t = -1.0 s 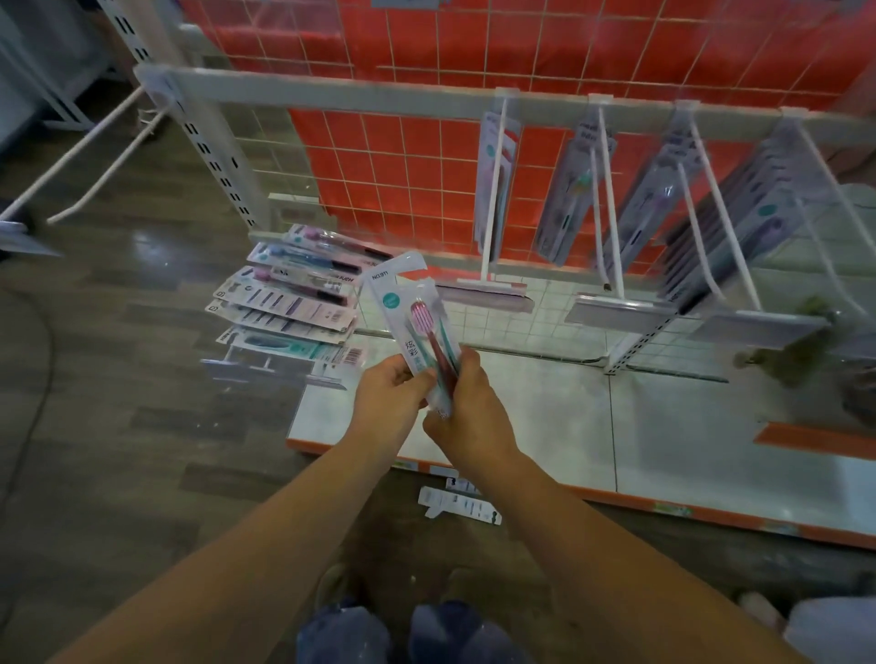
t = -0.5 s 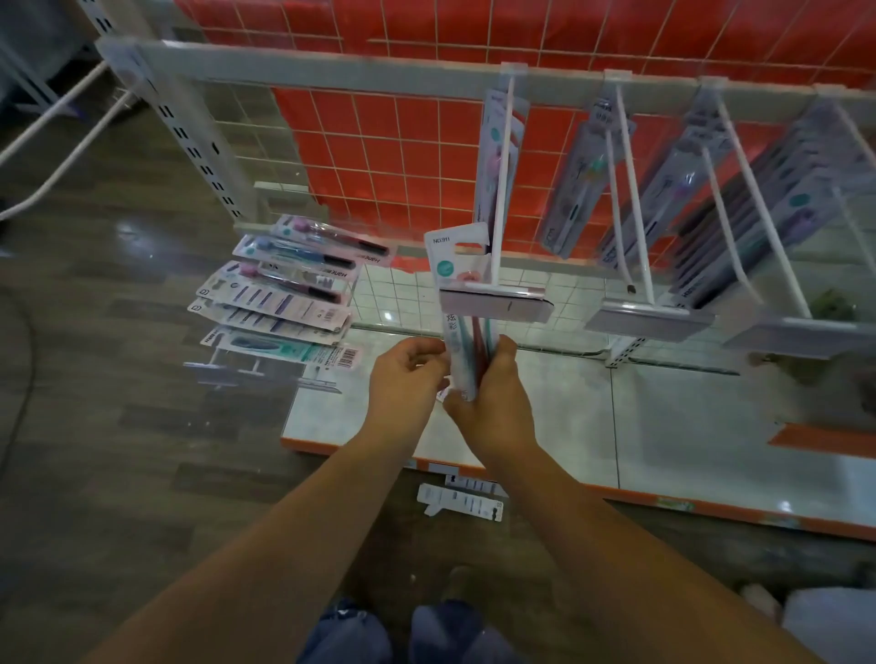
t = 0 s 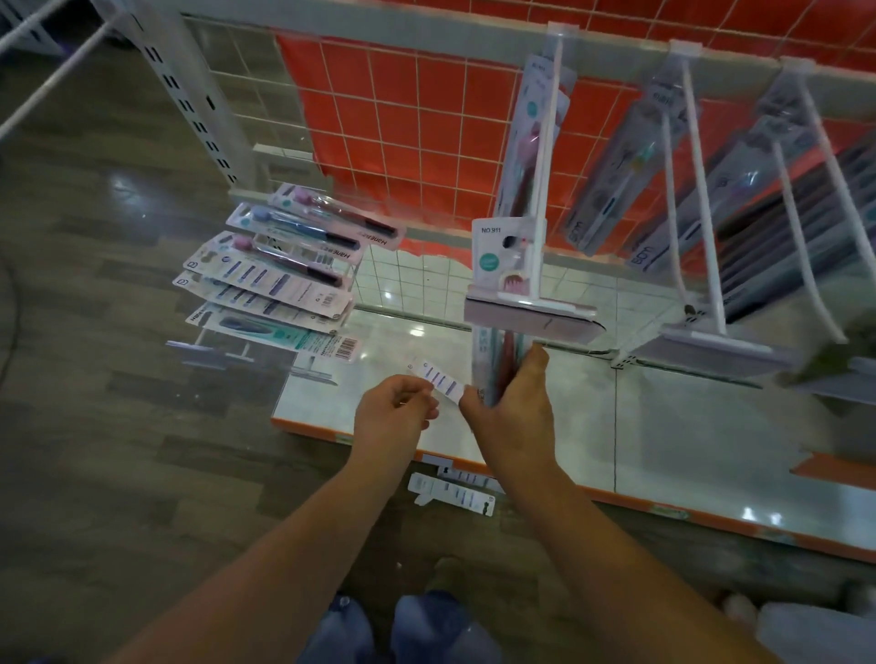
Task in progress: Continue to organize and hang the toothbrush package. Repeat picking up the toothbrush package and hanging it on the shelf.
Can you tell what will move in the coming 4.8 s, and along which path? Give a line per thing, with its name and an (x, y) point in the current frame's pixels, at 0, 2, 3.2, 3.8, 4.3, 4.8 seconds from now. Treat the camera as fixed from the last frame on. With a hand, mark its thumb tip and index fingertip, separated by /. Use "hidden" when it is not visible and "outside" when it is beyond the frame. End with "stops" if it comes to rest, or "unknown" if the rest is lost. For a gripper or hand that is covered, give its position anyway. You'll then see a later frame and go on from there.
pink Hane toothbrush package: (504, 309) (525, 153) stops
pink Hane toothbrush package: (285, 260) (285, 260) (285, 260) (284, 261) (272, 253) (240, 237)
white BDM toothbrush package: (267, 281) (267, 281) (267, 281) (266, 275) (262, 263) (209, 242)
left hand: (427, 389)/(435, 384) (375, 332)/(379, 329) (226, 316)/(237, 318) (226, 315)/(238, 317) (215, 311)/(226, 313) (191, 298)/(213, 297)
right hand: (453, 381)/(507, 339) (443, 320)/(462, 293) (274, 299)/(287, 237) (275, 298)/(292, 247) (272, 269)/(278, 246) (247, 272)/(251, 242)

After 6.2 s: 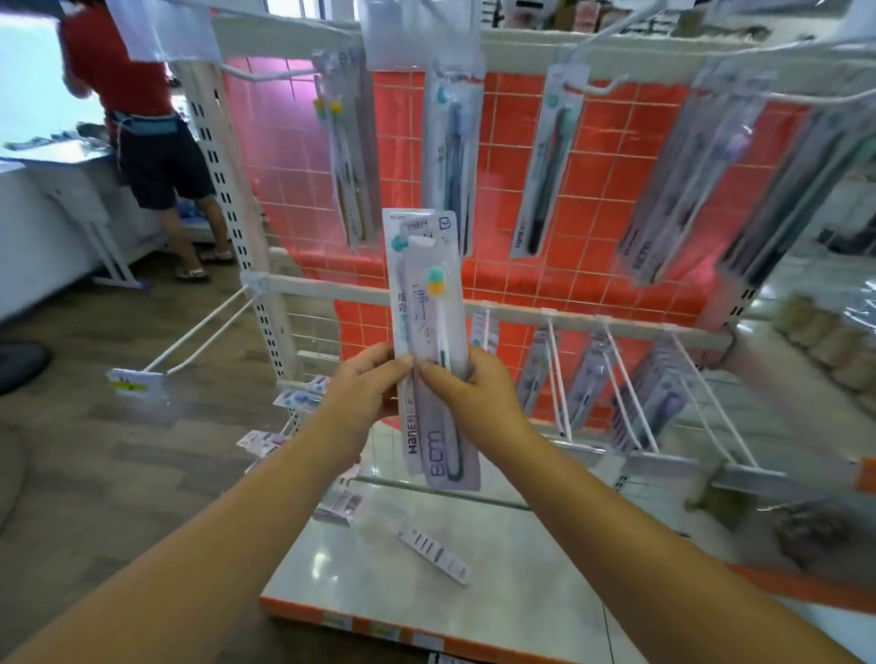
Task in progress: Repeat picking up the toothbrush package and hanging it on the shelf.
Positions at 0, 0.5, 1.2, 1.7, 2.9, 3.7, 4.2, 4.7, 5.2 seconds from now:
pink Hane toothbrush package: (402, 342) (424, 345) (448, 334) (469, 336) (435, 332) (428, 330) (431, 330) (422, 355) (398, 410)
white BDM toothbrush package: (442, 353) (467, 357) (501, 344) (539, 352) (541, 361) (536, 364) (545, 361) (555, 387) (560, 444)
left hand: (411, 357)/(428, 352) (458, 394)/(455, 353) (483, 389)/(476, 351) (494, 384)/(494, 355) (455, 385)/(451, 354) (449, 380)/(447, 355) (451, 372)/(448, 352) (438, 393)/(439, 371) (412, 452)/(416, 428)
right hand: (413, 357)/(417, 345) (447, 349)/(444, 343) (479, 347)/(486, 327) (514, 358)/(522, 331) (518, 366)/(523, 335) (515, 370)/(521, 342) (522, 366)/(531, 339) (535, 389)/(543, 363) (540, 448)/(553, 424)

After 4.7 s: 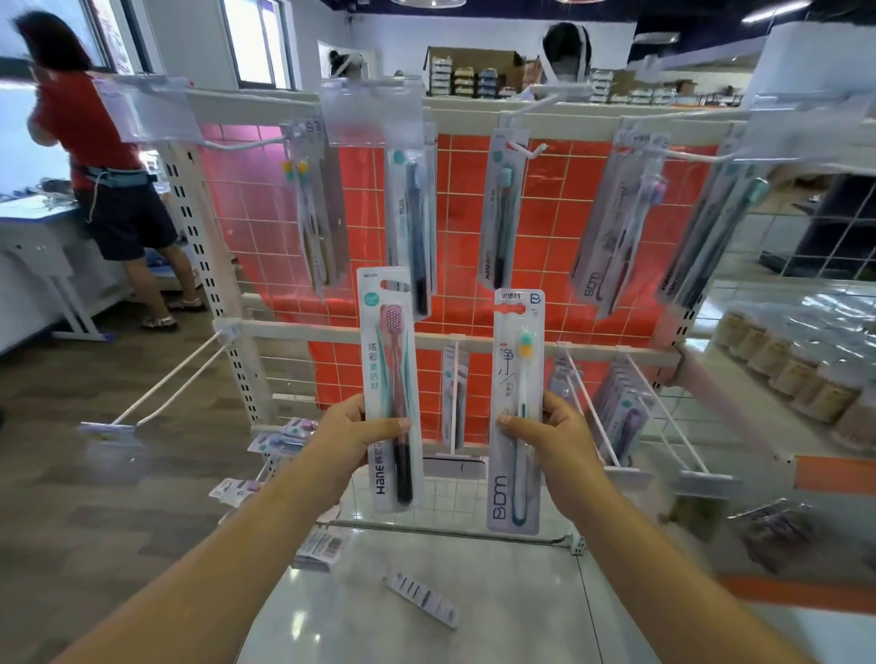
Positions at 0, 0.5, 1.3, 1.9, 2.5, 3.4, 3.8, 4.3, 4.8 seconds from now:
pink Hane toothbrush package: (391, 389) (373, 445) (386, 503) (357, 546) (408, 608) (583, 628) (505, 580) (450, 507) (438, 478)
white BDM toothbrush package: (516, 411) (525, 464) (535, 551) (495, 592) (554, 644) (644, 636) (549, 580) (519, 539) (505, 516)
left hand: (408, 424)/(409, 404) (387, 484)/(390, 460) (398, 550)/(400, 523) (375, 585)/(376, 556) (417, 655)/(421, 621) outside/(583, 644) (507, 605)/(510, 591) (459, 523)/(456, 505) (445, 496)/(445, 480)
right hand: (498, 414)/(505, 390) (508, 470)/(518, 447) (517, 559)/(523, 535) (474, 600)/(484, 576) (532, 646)/(541, 622) (629, 647)/(628, 623) (538, 593)/(539, 575) (508, 545)/(511, 532) (495, 521)/(500, 511)

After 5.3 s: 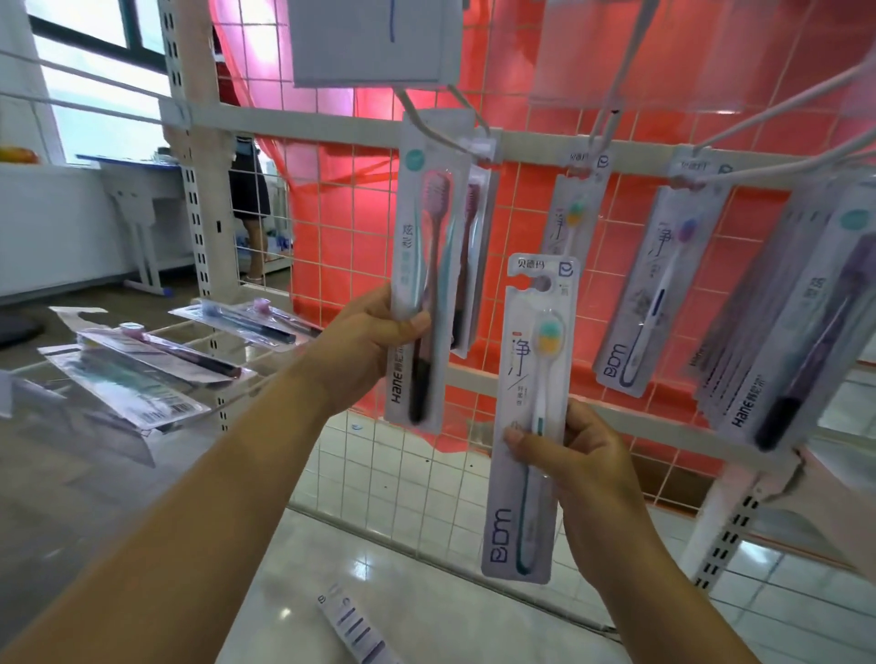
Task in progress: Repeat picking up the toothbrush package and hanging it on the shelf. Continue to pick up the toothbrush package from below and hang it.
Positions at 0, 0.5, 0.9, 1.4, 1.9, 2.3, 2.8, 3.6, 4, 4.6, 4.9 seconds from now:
pink Hane toothbrush package: (427, 271) (462, 250) (458, 237) stops
white BDM toothbrush package: (530, 418) (540, 393) (567, 436) (653, 452) (600, 306) (570, 282) (567, 264) (558, 269) stops
pink Hane toothbrush package: (175, 350) (175, 350) (175, 350) (175, 350) (175, 350) (175, 350) (175, 350) (175, 350) (178, 352) (176, 349) (192, 325)
white BDM toothbrush package: (151, 357) (151, 357) (151, 357) (151, 357) (151, 357) (151, 357) (151, 357) (151, 357) (157, 357) (160, 358) (173, 335)
left hand: (438, 321)/(449, 293) (469, 281)/(478, 304) (456, 472)/(455, 479) (534, 487)/(534, 497) (512, 486)/(515, 499) (485, 462)/(490, 469) (461, 418)/(460, 429) (121, 338)/(127, 345) (30, 375)/(44, 380) (127, 385)/(142, 368) (138, 377)/(152, 364)
right hand: (503, 426)/(515, 395) (515, 402)/(522, 369) (540, 443)/(546, 411) (605, 455)/(622, 417) (554, 333)/(563, 305) (549, 295)/(558, 286) (535, 291)/(583, 296) (194, 347)/(185, 343) (143, 389)/(170, 333) (183, 374)/(178, 372) (207, 358)/(200, 313)

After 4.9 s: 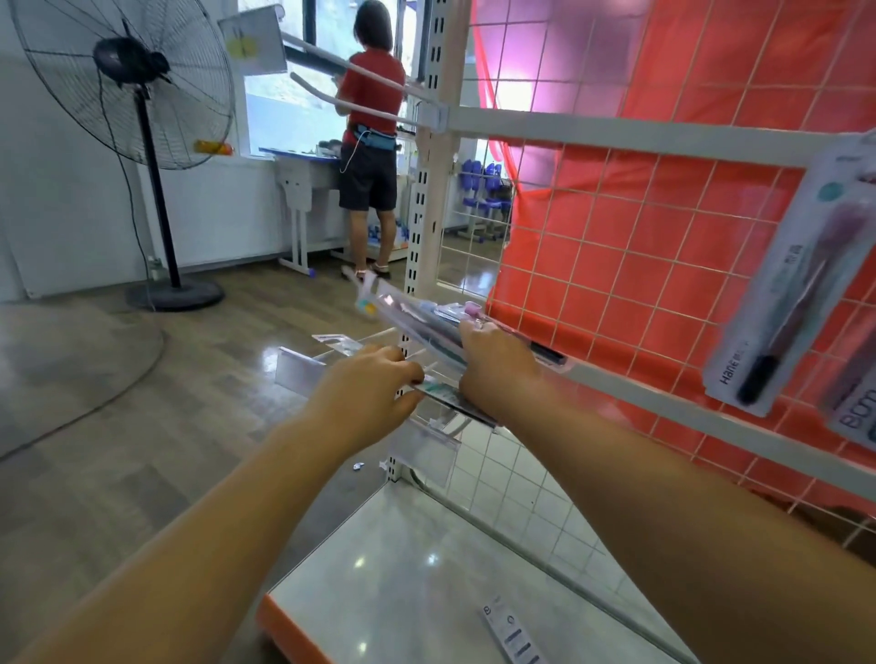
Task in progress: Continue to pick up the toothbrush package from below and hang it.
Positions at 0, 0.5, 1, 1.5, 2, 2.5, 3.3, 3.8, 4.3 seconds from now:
pink Hane toothbrush package: (438, 329) (486, 296) (699, 400) (835, 509) (847, 575) outside outside (842, 494) (826, 502)
white BDM toothbrush package: (422, 337) (467, 303) (790, 392) outside outside outside outside outside outside
left hand: (427, 384)/(427, 370) (499, 395)/(492, 365) (800, 517)/(798, 506) outside outside outside outside (873, 583)/outside (865, 595)/(868, 573)
right hand: (474, 370)/(461, 321) (531, 377)/(527, 330) (777, 568)/(804, 508) outside outside outside outside outside outside

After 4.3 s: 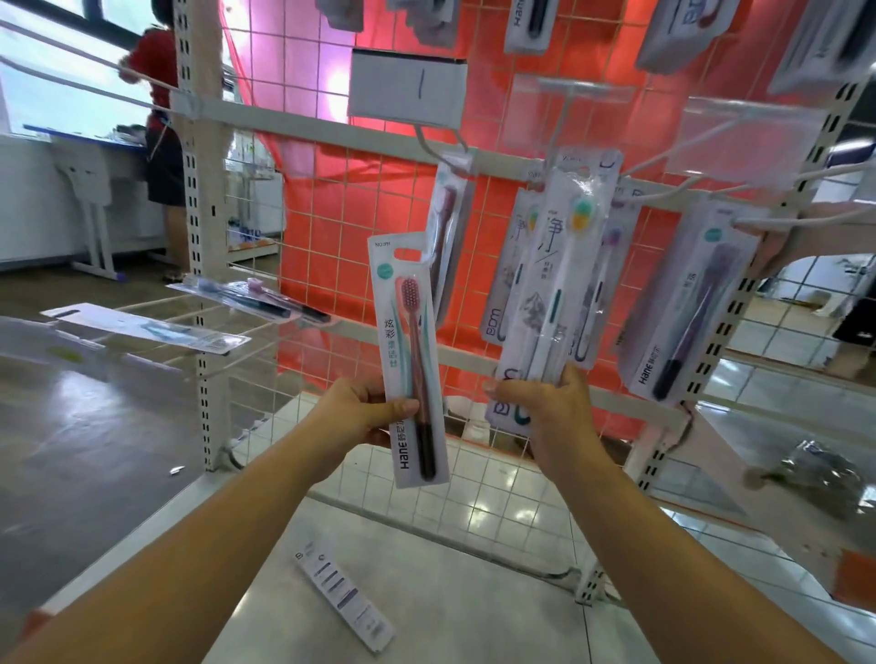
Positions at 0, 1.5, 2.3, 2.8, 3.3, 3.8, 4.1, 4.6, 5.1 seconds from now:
pink Hane toothbrush package: (411, 359) (413, 333) (437, 374) (351, 283) (378, 250) (410, 248) (424, 239) stops
white BDM toothbrush package: (554, 292) (518, 256) stops
left hand: (417, 402)/(423, 392) (410, 378)/(416, 372) (417, 409)/(420, 398) (337, 380)/(336, 387) (328, 388)/(326, 394) (302, 376)/(298, 381) (257, 330)/(257, 338) (152, 303)/(148, 308) (103, 329)/(101, 336)
right hand: (478, 385)/(513, 357) (453, 398)/(456, 397) (408, 398)/(414, 388) (351, 318)/(357, 305) (381, 276)/(389, 270) (410, 275)/(413, 272) (425, 262)/(426, 264) (387, 288)/(405, 304) (154, 328)/(175, 306)

